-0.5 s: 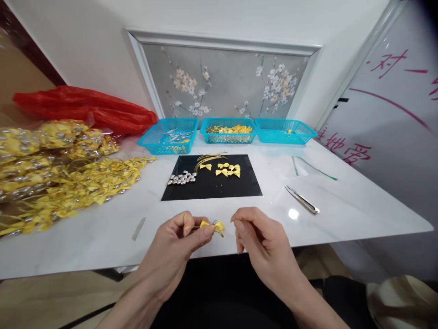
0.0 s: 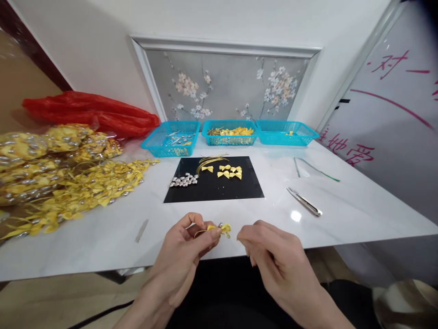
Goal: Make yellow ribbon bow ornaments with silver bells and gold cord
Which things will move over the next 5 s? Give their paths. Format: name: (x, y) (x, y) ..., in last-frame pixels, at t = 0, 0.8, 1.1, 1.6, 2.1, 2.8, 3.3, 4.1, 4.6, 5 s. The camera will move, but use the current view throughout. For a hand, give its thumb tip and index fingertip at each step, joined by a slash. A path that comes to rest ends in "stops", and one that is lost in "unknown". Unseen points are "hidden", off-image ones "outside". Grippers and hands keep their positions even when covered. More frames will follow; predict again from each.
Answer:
yellow ribbon bow with silver bell and gold loop: (219, 229) (227, 232) (229, 239) (231, 240) (221, 224) (224, 227) (224, 229) (225, 230) (227, 230) (230, 226)
metal thread snips: (305, 203) (305, 203) (305, 203) (305, 203) (305, 203) (249, 234) (244, 231) (250, 221) (273, 213) (289, 207)
left hand: (224, 224)/(204, 229) (229, 235)/(219, 228) (229, 244)/(218, 229) (224, 242)/(227, 244) (218, 227)/(217, 226) (217, 230)/(219, 227) (217, 233)/(219, 228) (220, 233)/(219, 226) (225, 232)/(220, 212) (228, 235)/(223, 218)
right hand: (252, 237)/(239, 256) (235, 234)/(235, 229) (235, 223)/(242, 247) (239, 226)/(244, 250) (268, 199)/(262, 195) (261, 240)/(244, 233) (251, 228)/(245, 220) (259, 221)/(252, 212) (272, 208)/(267, 201) (244, 222)/(242, 233)

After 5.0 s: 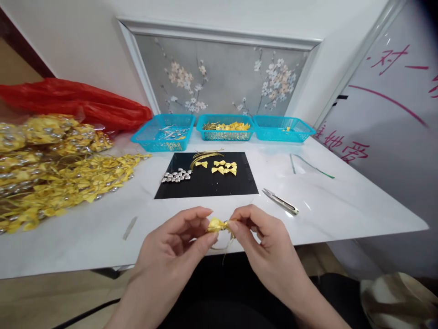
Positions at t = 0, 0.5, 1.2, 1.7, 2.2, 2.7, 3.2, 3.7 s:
yellow ribbon bow with silver bell and gold loop: (219, 226) (221, 234) (219, 238) (218, 248) (209, 244) (211, 239) (203, 252) (152, 259)
left hand: (216, 235)/(211, 216) (199, 234)/(199, 220) (213, 243)/(220, 236) (214, 240)/(221, 249) (209, 243)/(203, 233) (208, 241)/(206, 238) (206, 244)/(204, 251) (157, 251)/(159, 256)
right hand: (233, 222)/(231, 232) (234, 227)/(232, 237) (233, 238)/(224, 243) (234, 238)/(222, 252) (228, 250)/(225, 232) (231, 248)/(225, 227) (208, 218)/(208, 234) (169, 212)/(172, 223)

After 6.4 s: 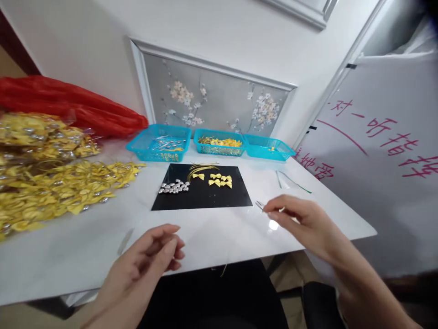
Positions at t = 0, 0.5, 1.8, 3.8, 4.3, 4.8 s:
left hand: (177, 238)/(176, 232) (189, 241)/(189, 238) (68, 237)/(79, 228) (189, 319)/(200, 280) unknown
right hand: (265, 213)/(259, 216) (233, 251)/(231, 266) (209, 224)/(220, 235) unknown

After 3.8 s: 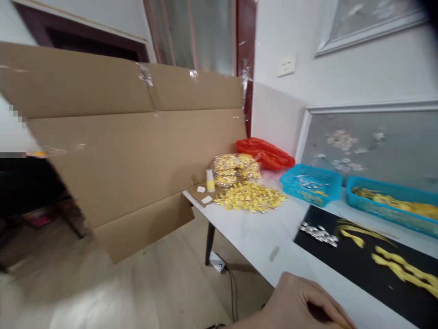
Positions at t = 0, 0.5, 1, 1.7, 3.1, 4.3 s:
yellow ribbon bow: (352, 238) (352, 238) (352, 238) (352, 238) (411, 271) (372, 317)

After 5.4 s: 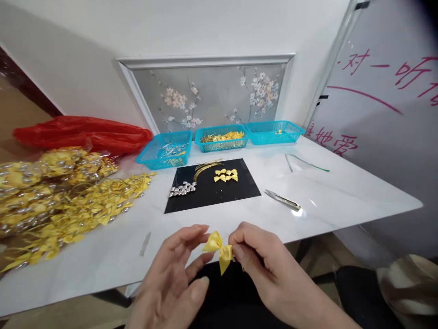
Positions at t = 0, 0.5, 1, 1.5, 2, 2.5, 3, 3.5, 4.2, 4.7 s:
yellow ribbon bow: (220, 249) (215, 262) (218, 253) (209, 246) (202, 240) (206, 239) (205, 247) (198, 252) (192, 260) (191, 265)
sewing needle with yellow thread: hidden hidden (239, 245) (219, 259) (219, 248) (212, 246) hidden hidden hidden hidden
left hand: (207, 262)/(200, 235) (228, 264)/(225, 252) (217, 254)/(219, 250) (209, 252)/(210, 244) (202, 255)/(202, 238) (206, 249)/(207, 236) (208, 248)/(209, 239) (209, 253)/(210, 242) (210, 256)/(209, 248) (213, 259)/(212, 250)
right hand: (232, 245)/(235, 265) (226, 243)/(234, 264) (239, 229)/(226, 237) (227, 254)/(212, 266) (234, 249)/(218, 254) (226, 248)/(214, 261) (230, 246)/(219, 264) (228, 246)/(214, 262) (226, 248)/(213, 263) (223, 251)/(212, 267)

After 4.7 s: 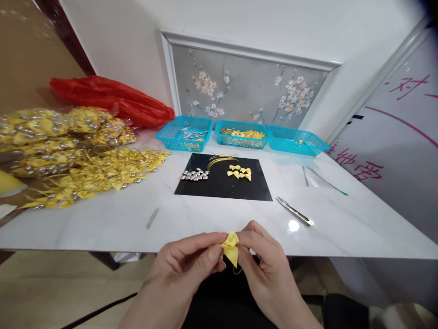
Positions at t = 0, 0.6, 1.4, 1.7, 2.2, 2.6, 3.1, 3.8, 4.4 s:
yellow ribbon bow: (230, 248) (228, 241) (224, 224) (230, 221) stops
sewing needle with yellow thread: hidden hidden (292, 268) (269, 234) (250, 228) (246, 230) (237, 219) (235, 221) hidden
small silver bell: hidden hidden hidden hidden (180, 174) (186, 175) (220, 210) (228, 222) hidden
left hand: (228, 247)/(225, 238) (222, 245)/(236, 234) (215, 221)/(223, 222) (219, 220)/(227, 220) (188, 174)/(186, 166) (193, 174)/(191, 169) (227, 212)/(222, 208) (228, 224)/(229, 216) (228, 226)/(246, 227)
right hand: (236, 242)/(222, 255) (245, 241)/(232, 249) (314, 280)/(306, 308) (280, 226)/(277, 219) (257, 222)/(250, 232) (253, 226)/(246, 235) (247, 218)/(237, 225) (246, 224)/(231, 227) (244, 222)/(236, 228)

